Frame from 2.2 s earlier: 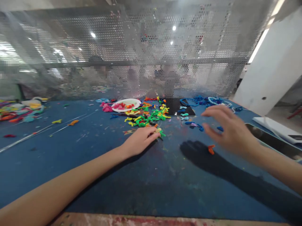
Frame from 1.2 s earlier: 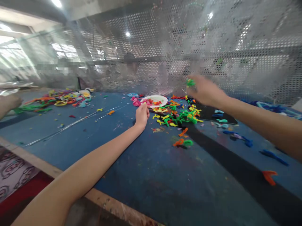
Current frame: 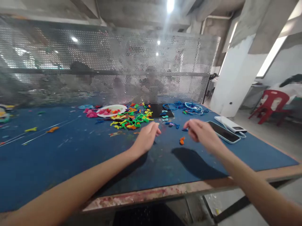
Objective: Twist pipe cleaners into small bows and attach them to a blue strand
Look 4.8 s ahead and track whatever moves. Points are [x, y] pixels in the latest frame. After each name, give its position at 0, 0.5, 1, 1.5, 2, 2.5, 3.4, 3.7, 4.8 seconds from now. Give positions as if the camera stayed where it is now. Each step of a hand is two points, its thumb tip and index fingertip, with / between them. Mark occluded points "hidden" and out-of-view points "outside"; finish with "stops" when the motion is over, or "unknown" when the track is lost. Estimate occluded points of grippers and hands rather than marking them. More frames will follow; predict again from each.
pale yellow pipe cleaner bow: [147, 146] [153, 187] [157, 197] [160, 206] [145, 212] [155, 217] [160, 122] [157, 121] [159, 125]
left hand: [157, 123]/[160, 133] [180, 198]/[165, 204] [188, 203]/[167, 214] [185, 206]/[172, 223] [168, 195]/outside [187, 211]/outside [160, 125]/[163, 127] [158, 122]/[157, 124] [158, 128]/[158, 129]
right hand: [188, 120]/[186, 130] [186, 179]/[172, 180] [183, 180]/[170, 178] [180, 181]/[167, 183] [229, 184]/[228, 178] [194, 207]/[194, 207] [161, 125]/[162, 128] [157, 121]/[157, 125] [161, 127]/[160, 129]

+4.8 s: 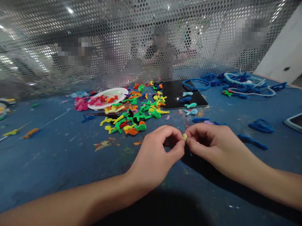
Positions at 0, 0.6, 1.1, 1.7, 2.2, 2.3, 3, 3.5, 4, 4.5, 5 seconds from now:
pale yellow pipe cleaner bow: [185, 136] [185, 133] [183, 136] [182, 133] [162, 139] [164, 136] [176, 149] [175, 148] [183, 140] [176, 122] [177, 123]
left hand: [183, 142]/[184, 146] [184, 136]/[185, 139] [182, 141]/[185, 146] [183, 136]/[184, 144] [176, 136]/[170, 140] [178, 136]/[172, 140] [177, 154]/[180, 124] [177, 152]/[176, 124] [183, 134]/[185, 137] [175, 125]/[173, 124] [177, 128]/[175, 127]
right hand: [189, 141]/[188, 148] [188, 137]/[188, 144] [188, 140]/[186, 147] [190, 141]/[191, 147] [183, 149]/[188, 163] [183, 147]/[188, 162] [184, 138]/[181, 138] [179, 152]/[181, 159] [187, 139]/[192, 151] [193, 132]/[191, 143] [192, 167]/[178, 163]

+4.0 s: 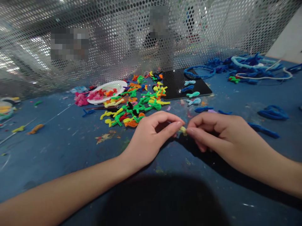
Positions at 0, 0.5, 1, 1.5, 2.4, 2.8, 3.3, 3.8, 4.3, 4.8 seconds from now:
pale yellow pipe cleaner bow: [183, 130] [175, 112] [176, 113] [176, 113] [177, 112] [174, 110] [183, 117] [180, 115] [182, 115] [184, 118]
left hand: [183, 124]/[185, 127] [174, 114]/[172, 114] [177, 118]/[174, 117] [175, 116]/[173, 118] [176, 115]/[172, 117] [174, 114]/[170, 116] [183, 125]/[178, 128] [181, 123]/[176, 127] [182, 123]/[177, 127] [183, 126]/[179, 130]
right hand: [187, 129]/[193, 141] [194, 122]/[192, 133] [193, 158]/[177, 154] [196, 140]/[190, 145] [195, 151]/[193, 153] [192, 129]/[205, 151] [197, 117]/[200, 123] [195, 128]/[199, 137] [193, 123]/[196, 133] [192, 122]/[196, 133]

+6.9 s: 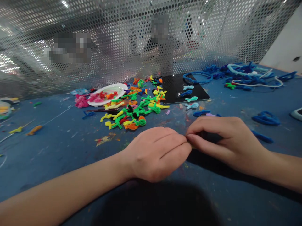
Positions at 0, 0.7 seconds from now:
right hand: [189, 136]/[189, 144] [200, 139]/[194, 146]

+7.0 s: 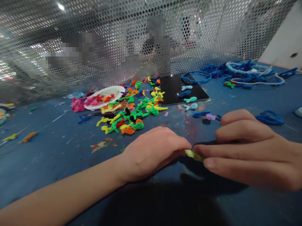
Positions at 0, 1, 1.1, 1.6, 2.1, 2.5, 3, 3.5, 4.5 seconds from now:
pale yellow pipe cleaner bow: [194, 155] [196, 156] [196, 156] [196, 156] [196, 155] [196, 155] [196, 155] [195, 153] [191, 149]
left hand: [189, 150]/[188, 155] [189, 149]/[189, 151] [189, 150]/[190, 152] [188, 149]/[189, 152] [188, 150]/[190, 151] [188, 150]/[189, 153] [187, 149]/[187, 152] [181, 150]/[189, 151] [182, 149]/[186, 149]
right hand: [217, 171]/[200, 167] [201, 147]/[191, 151] [200, 146]/[190, 152] [200, 145]/[188, 152] [202, 143]/[192, 152] [202, 147]/[193, 153] [199, 148]/[188, 152] [197, 145]/[187, 148] [197, 152]/[188, 152]

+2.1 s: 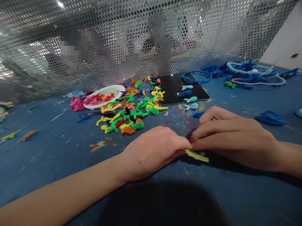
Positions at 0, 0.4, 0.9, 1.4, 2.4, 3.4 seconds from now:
pale yellow pipe cleaner bow: [197, 156] [196, 155] [197, 155] [196, 154] [191, 150] hidden
left hand: [189, 150]/[190, 152] [188, 150]/[189, 153] [187, 149]/[188, 153] [182, 150]/[189, 152] [182, 149]/[187, 149] [208, 186]/[214, 192]
right hand: [203, 143]/[192, 153] [202, 147]/[194, 153] [199, 149]/[189, 152] [197, 145]/[187, 148] [198, 153]/[188, 153] [195, 148]/[188, 146]

